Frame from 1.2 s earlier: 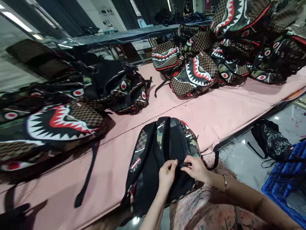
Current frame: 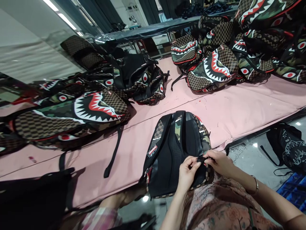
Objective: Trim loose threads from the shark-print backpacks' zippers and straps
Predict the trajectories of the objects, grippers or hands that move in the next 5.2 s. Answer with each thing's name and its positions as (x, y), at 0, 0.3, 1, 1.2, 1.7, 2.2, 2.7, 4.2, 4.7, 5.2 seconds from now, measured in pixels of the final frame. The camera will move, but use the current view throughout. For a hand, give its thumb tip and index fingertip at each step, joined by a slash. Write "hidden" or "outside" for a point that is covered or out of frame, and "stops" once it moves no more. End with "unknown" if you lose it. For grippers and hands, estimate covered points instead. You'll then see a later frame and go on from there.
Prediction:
shark-print backpack with black back panel and straps: (177, 152) (176, 152) (176, 152) (177, 151) (176, 151) (176, 152) (174, 153) hidden (112, 215) (167, 174)
left hand: (200, 163)/(200, 163) (200, 162)/(199, 164) (193, 152)/(190, 160) (193, 152)/(190, 159) (188, 151)/(192, 158) (197, 157)/(199, 159) (194, 158)/(194, 158) unknown
right hand: (206, 159)/(205, 160) (205, 158)/(205, 160) (206, 158)/(203, 156) (205, 158)/(201, 155) (207, 154)/(204, 154) (199, 149)/(200, 153) (206, 155)/(204, 152) unknown

